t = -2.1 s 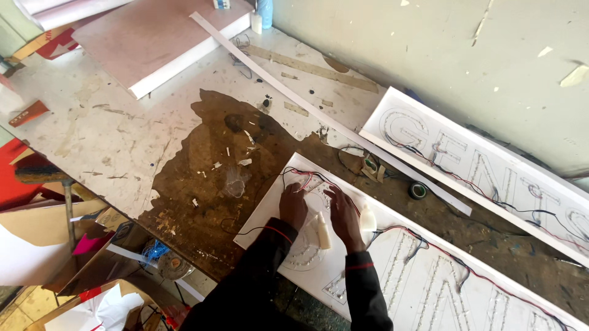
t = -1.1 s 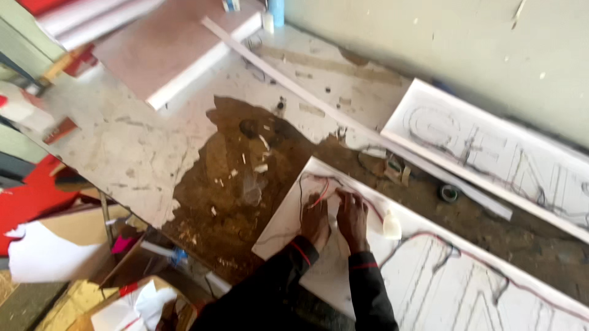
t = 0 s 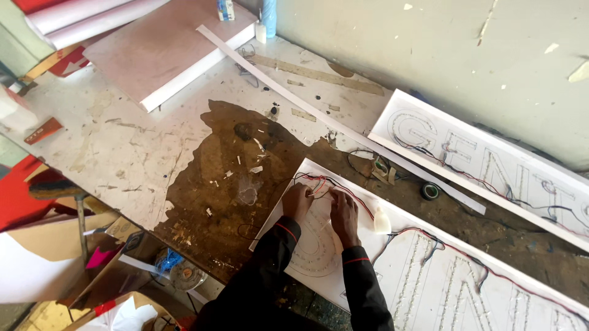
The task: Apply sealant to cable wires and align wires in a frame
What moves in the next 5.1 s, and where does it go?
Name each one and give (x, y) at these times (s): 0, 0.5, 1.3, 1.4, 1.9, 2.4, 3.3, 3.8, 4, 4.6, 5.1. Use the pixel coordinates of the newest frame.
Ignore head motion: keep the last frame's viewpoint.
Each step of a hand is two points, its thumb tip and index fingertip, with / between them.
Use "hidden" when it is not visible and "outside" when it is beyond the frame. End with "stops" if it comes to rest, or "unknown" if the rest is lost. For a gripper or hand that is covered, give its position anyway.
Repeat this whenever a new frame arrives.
squat white squeeze bottle: (382, 221) (382, 221) (371, 212) (357, 203) (332, 190) (332, 188) (361, 200) (363, 215) stops
slim cream glue bottle with nozzle: (335, 239) (335, 239) (335, 239) (335, 239) (335, 239) (335, 239) (335, 239) (335, 235) (333, 219) (316, 195) (325, 198)
right hand: (333, 201)/(331, 190) (332, 197)/(334, 188) (362, 214)/(378, 205) (351, 205)/(363, 197) (324, 191)/(330, 185) (324, 189)/(329, 183) (348, 195)/(360, 194) (327, 237)/(338, 233) (325, 213)/(336, 211) (320, 180)/(321, 194) (329, 185)/(331, 198)

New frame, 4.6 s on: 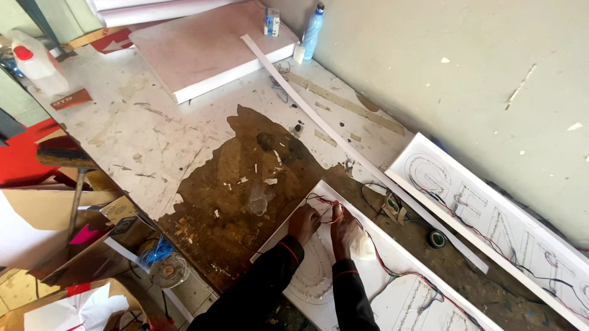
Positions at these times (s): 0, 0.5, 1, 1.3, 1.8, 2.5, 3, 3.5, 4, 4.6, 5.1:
slim cream glue bottle with nozzle: (337, 216) (348, 221) (347, 264) (355, 266) stops
red and black cable wires: (329, 201) (332, 202) (334, 203) (336, 202) (336, 202) (341, 209) (329, 202) (327, 202) (331, 201) (328, 201) (324, 202)
left hand: (321, 218)/(319, 217) (321, 219)/(319, 219) (317, 216)/(319, 216) (315, 219)/(315, 224) (351, 260)/(359, 240) (336, 207)/(337, 199) (326, 215)/(319, 205) (322, 219)/(317, 206) (324, 204)/(321, 203) (318, 206)/(318, 206) (315, 211)/(315, 206)
right hand: (336, 202)/(333, 216) (344, 209)/(343, 221) (344, 251)/(347, 257) (330, 242)/(334, 246) (358, 236)/(345, 230) (340, 228)/(337, 220) (332, 206)/(332, 200) (330, 203)/(330, 204) (332, 201)/(334, 205) (328, 198)/(331, 202) (327, 200)/(329, 203)

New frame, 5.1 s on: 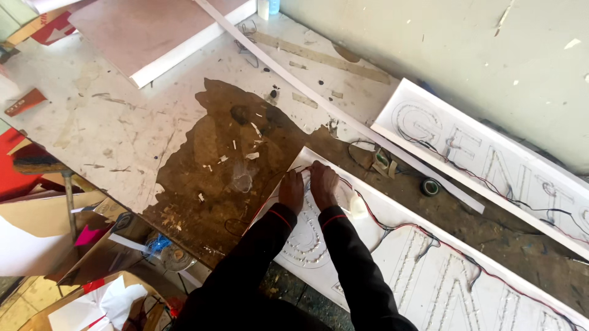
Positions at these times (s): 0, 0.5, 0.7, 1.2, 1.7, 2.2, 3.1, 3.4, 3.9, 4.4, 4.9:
squat white squeeze bottle: (356, 204) (357, 201) (356, 204) (327, 174) (323, 171) (324, 169) (319, 163) (322, 166) (341, 174) (361, 202) (361, 202)
slim cream glue bottle with nozzle: (335, 234) (335, 234) (335, 234) (335, 234) (335, 234) (335, 234) (335, 234) (335, 234) (335, 234) (342, 224) (317, 185)
red and black cable wires: (307, 169) (323, 170) (322, 171) (313, 169) (311, 167) (311, 166) (306, 168) (307, 170) (310, 169) (321, 171) (313, 170)
right hand: (309, 166)/(313, 169) (349, 206)/(359, 196) (347, 212)/(366, 205) (315, 171)/(325, 168) (314, 166)/(323, 166) (315, 165)/(323, 165) (310, 162)/(318, 159) (314, 162)/(323, 160) (329, 169)/(338, 170) (336, 213)/(352, 215) (318, 172)/(319, 188)

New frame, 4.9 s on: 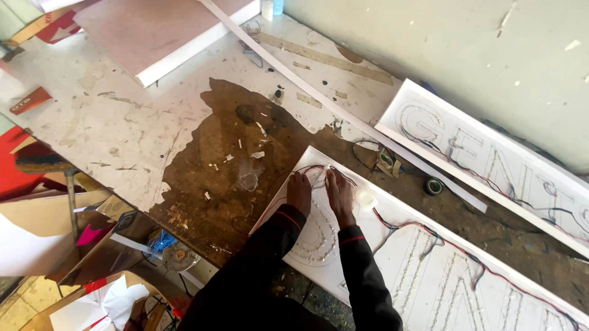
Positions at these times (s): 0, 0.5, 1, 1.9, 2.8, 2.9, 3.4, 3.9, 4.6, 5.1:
squat white squeeze bottle: (365, 199) (365, 199) (365, 199) (371, 212) (368, 221) (370, 219) (362, 229) (364, 223) (371, 229) (368, 244)
slim cream glue bottle with nozzle: (330, 177) (319, 164) (349, 211) (359, 230) (359, 230) (359, 230) (359, 230) (359, 230) (366, 235) (370, 249)
red and black cable wires: (318, 167) (312, 169) (325, 169) (334, 175) (336, 174) stops
left hand: (304, 181)/(303, 173) (305, 182)/(303, 175) (303, 181)/(302, 177) (312, 200)/(305, 184) (334, 208)/(308, 187) (335, 208)/(308, 187) (337, 206)/(308, 186) (332, 207)/(309, 187) (360, 234)/(352, 223) (358, 238)/(356, 230)
right hand: (326, 168)/(326, 184) (317, 152)/(320, 170) (342, 216)/(348, 206) (360, 205)/(373, 195) (357, 220)/(365, 218) (361, 220)/(368, 218) (354, 235)/(359, 213) (352, 224)/(369, 219) (363, 226)/(375, 220) (359, 241)/(371, 239)

